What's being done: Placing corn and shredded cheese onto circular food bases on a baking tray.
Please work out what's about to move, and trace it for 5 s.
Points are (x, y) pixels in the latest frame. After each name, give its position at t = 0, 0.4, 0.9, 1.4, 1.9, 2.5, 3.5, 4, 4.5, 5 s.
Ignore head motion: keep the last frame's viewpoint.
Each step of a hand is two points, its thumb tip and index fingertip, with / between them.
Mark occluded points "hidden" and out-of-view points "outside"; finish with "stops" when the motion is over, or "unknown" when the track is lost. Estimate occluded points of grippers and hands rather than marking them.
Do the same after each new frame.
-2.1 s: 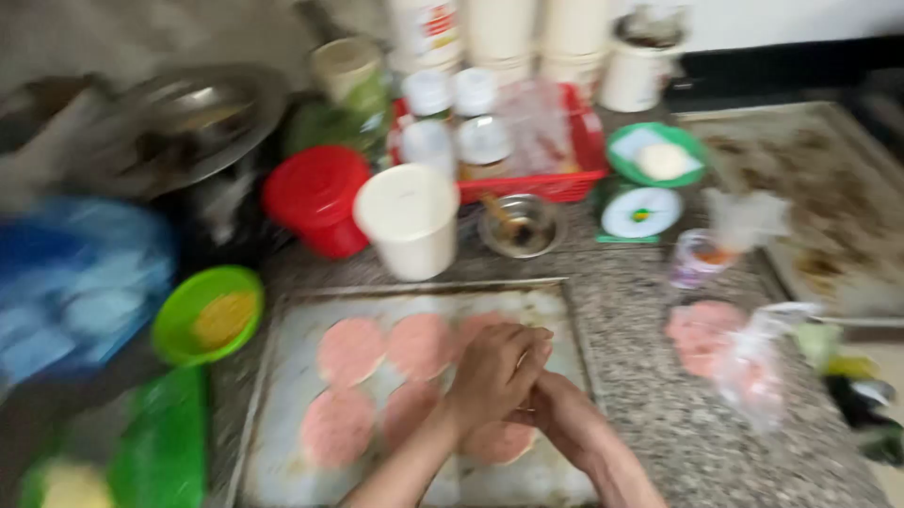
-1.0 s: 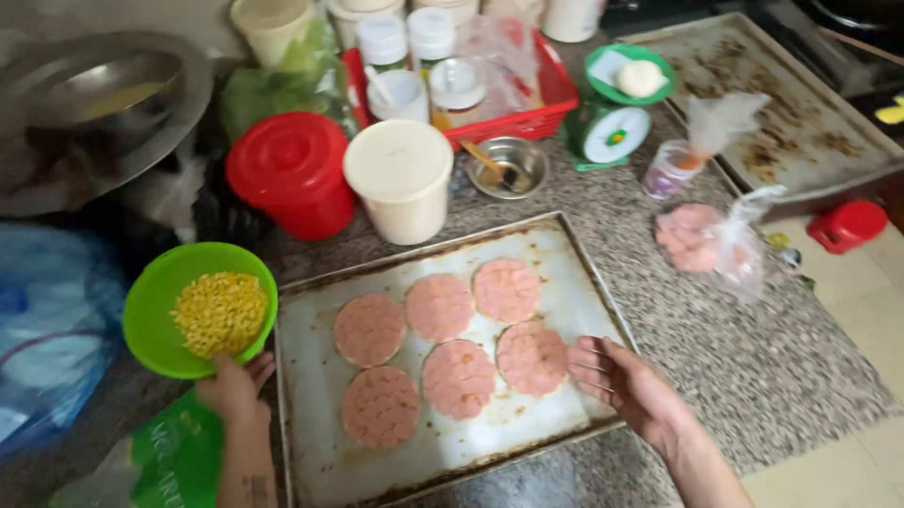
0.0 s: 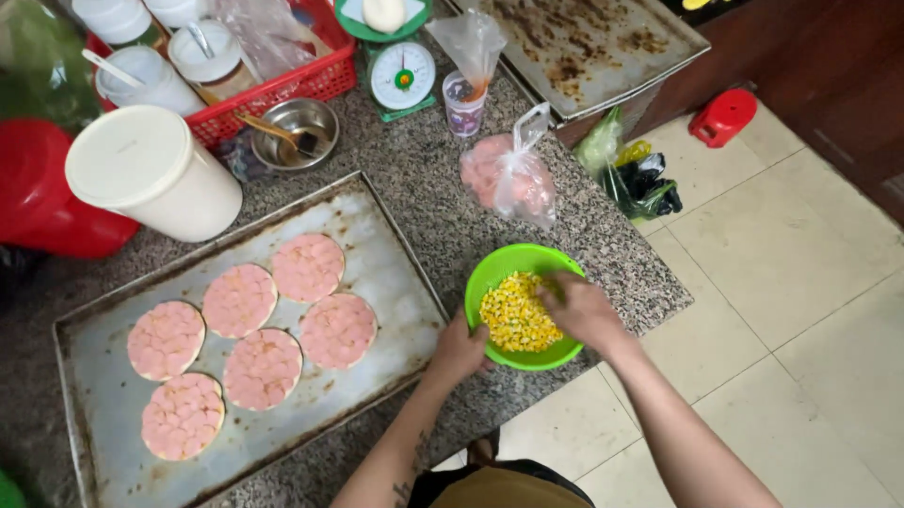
handful of corn kernels: hidden hidden (515, 313) (525, 295) (304, 346) (154, 367) (137, 361) (145, 367) (141, 367) (137, 356)
left hand: (489, 328)/(479, 316) (487, 325)/(476, 314) (492, 317)/(479, 316) (427, 329)/(424, 318) (311, 361)/(297, 331) (142, 372)/(146, 357) (108, 380)/(124, 364) (122, 373)/(131, 367) (116, 381)/(120, 361) (101, 382)/(109, 360)
right hand: (536, 296)/(546, 281) (489, 322)/(492, 301) (504, 295)/(500, 305) (514, 269)/(512, 280) (306, 311)/(304, 332) (159, 358)/(178, 352) (181, 358)/(174, 352) (172, 341)/(177, 343) (181, 344)/(175, 345) (178, 351)/(183, 352)

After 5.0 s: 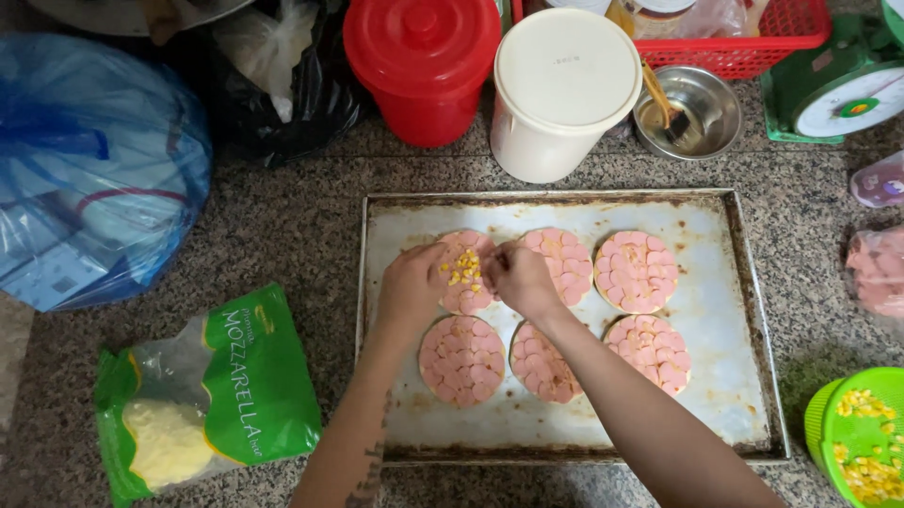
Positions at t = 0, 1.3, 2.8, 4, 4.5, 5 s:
green plastic colander: (886, 442) (886, 442) (886, 442) outside outside (899, 434)
handful of corn kernels: hidden hidden hidden hidden (860, 408) (851, 382)
left hand: (438, 270)/(446, 250) (486, 304)/(487, 299) (603, 308)/(600, 290) (858, 426)/(825, 368) (830, 408)/(802, 360) (776, 387)/(752, 355)
right hand: (488, 267)/(485, 267) (481, 295)/(465, 289) (764, 316)/(746, 317) (810, 412)/(818, 411) (866, 378)/(832, 381) (858, 368)/(837, 375)

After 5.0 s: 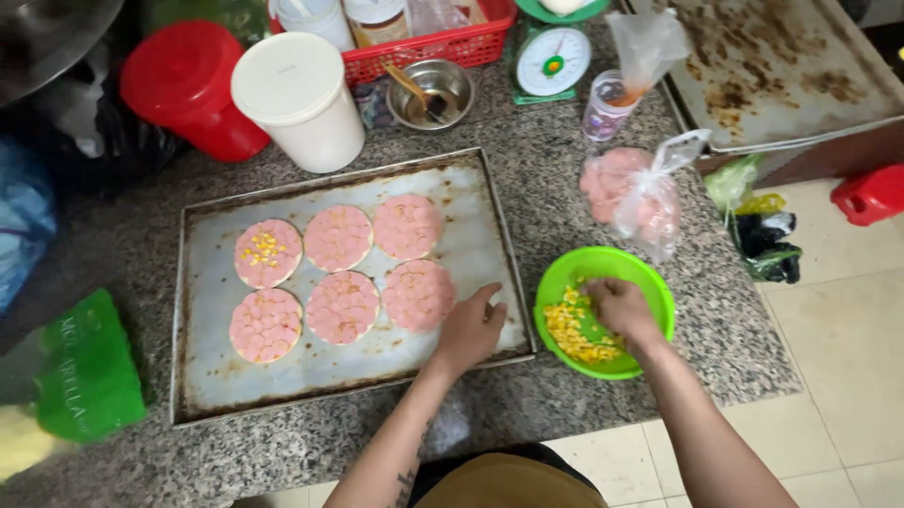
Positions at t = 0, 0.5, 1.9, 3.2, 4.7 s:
handful of corn kernels: (593, 299) (398, 282) (319, 251) (325, 247) (330, 245)
left hand: (502, 308)/(497, 289) (401, 295)/(395, 264) (306, 236)/(310, 226) (296, 248)/(305, 244) (336, 247)/(351, 222)
right hand: (592, 286)/(586, 297) (399, 251)/(391, 271) (339, 243)/(337, 234) (355, 238)/(348, 233) (369, 223)/(370, 211)

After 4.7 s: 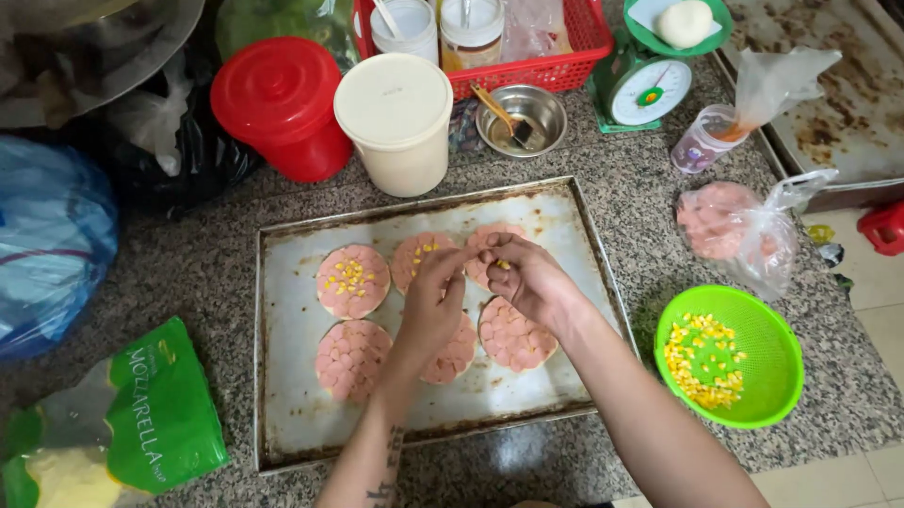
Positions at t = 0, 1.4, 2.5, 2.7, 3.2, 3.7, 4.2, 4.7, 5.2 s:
left hand: (461, 276)/(478, 251) (384, 315)/(397, 291) (390, 310)/(388, 282) (387, 285)/(393, 302) (471, 292)/(502, 271) (653, 319)/(668, 286) (843, 380)/(841, 354) outside (667, 337)/(632, 301)
right hand: (494, 252)/(493, 239) (467, 284)/(470, 269) (461, 296)/(452, 284) (466, 291)/(456, 282) (561, 251)/(528, 258) (738, 248)/(695, 249) (853, 264)/(792, 265) (899, 253)/(819, 238) (705, 303)/(691, 305)

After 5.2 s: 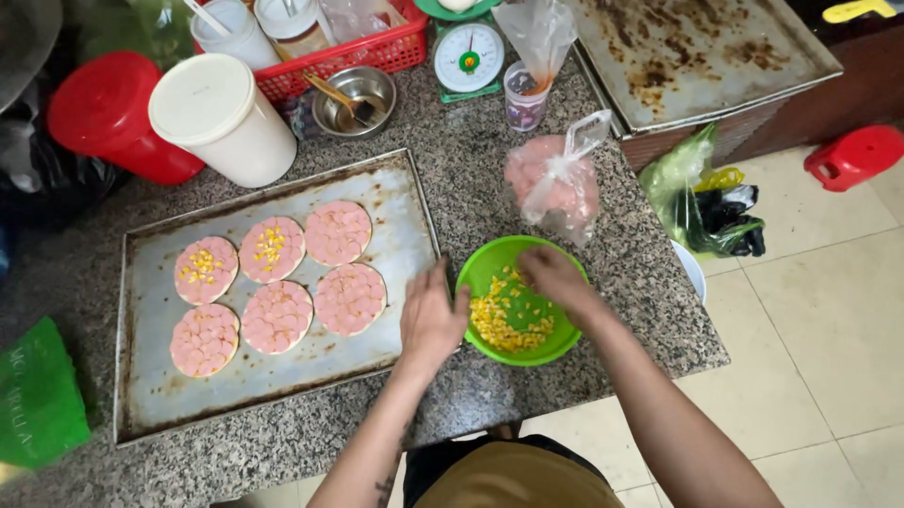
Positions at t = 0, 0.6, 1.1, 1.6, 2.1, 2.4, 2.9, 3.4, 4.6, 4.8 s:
handful of corn kernels: hidden hidden hidden (523, 275) (357, 273) (332, 250) (339, 243) (332, 236) (331, 237) (326, 229)
left hand: (467, 288)/(446, 259) (472, 312)/(469, 285) (470, 309)/(465, 282) (431, 292)/(430, 276) (356, 285)/(348, 259) (328, 253)/(332, 241) (321, 230)/(330, 227) (311, 234)/(321, 230) (308, 225)/(320, 216) (306, 222)/(318, 212)
right hand: (518, 254)/(520, 259) (482, 319)/(484, 313) (510, 267)/(523, 281) (528, 249)/(523, 259) (369, 245)/(355, 262) (330, 227)/(334, 241) (354, 232)/(354, 230) (356, 232)/(355, 228) (362, 238)/(360, 230) (361, 225)/(360, 226)

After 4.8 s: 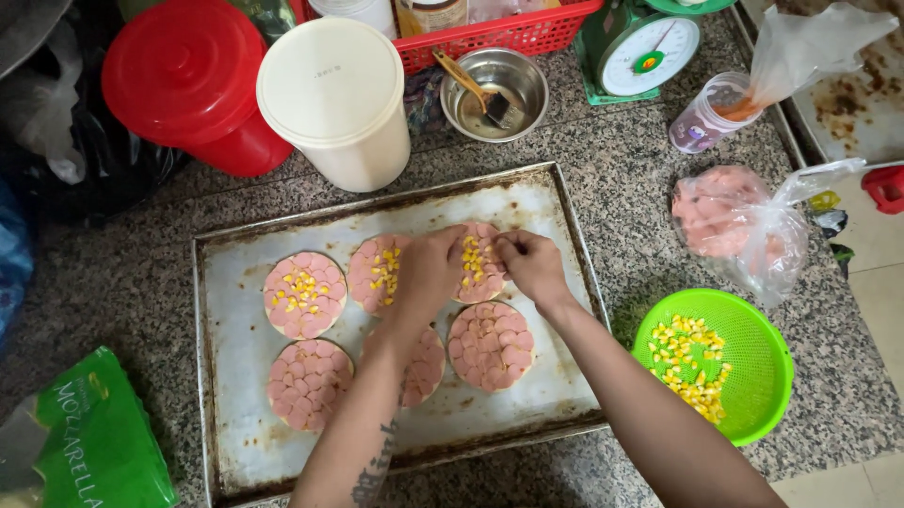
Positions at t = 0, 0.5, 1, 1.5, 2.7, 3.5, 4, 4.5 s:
green plastic colander: (712, 367) (712, 367) (712, 367) (709, 342) (718, 359) stops
handful of corn kernels: hidden hidden hidden hidden hidden (417, 379) (305, 387) (312, 373)
left hand: (456, 247)/(466, 233) (457, 267)/(470, 242) (577, 328)/(575, 305) (649, 352)/(619, 302) (652, 363)/(619, 319) (430, 389)/(415, 357) (299, 399)/(305, 382) (288, 390)/(294, 370)
right hand: (499, 244)/(493, 243) (531, 252)/(517, 251) (709, 304)/(700, 313) (627, 353)/(625, 340) (701, 311)/(691, 326) (415, 332)/(412, 353) (309, 383)/(318, 364) (325, 359)/(314, 350)

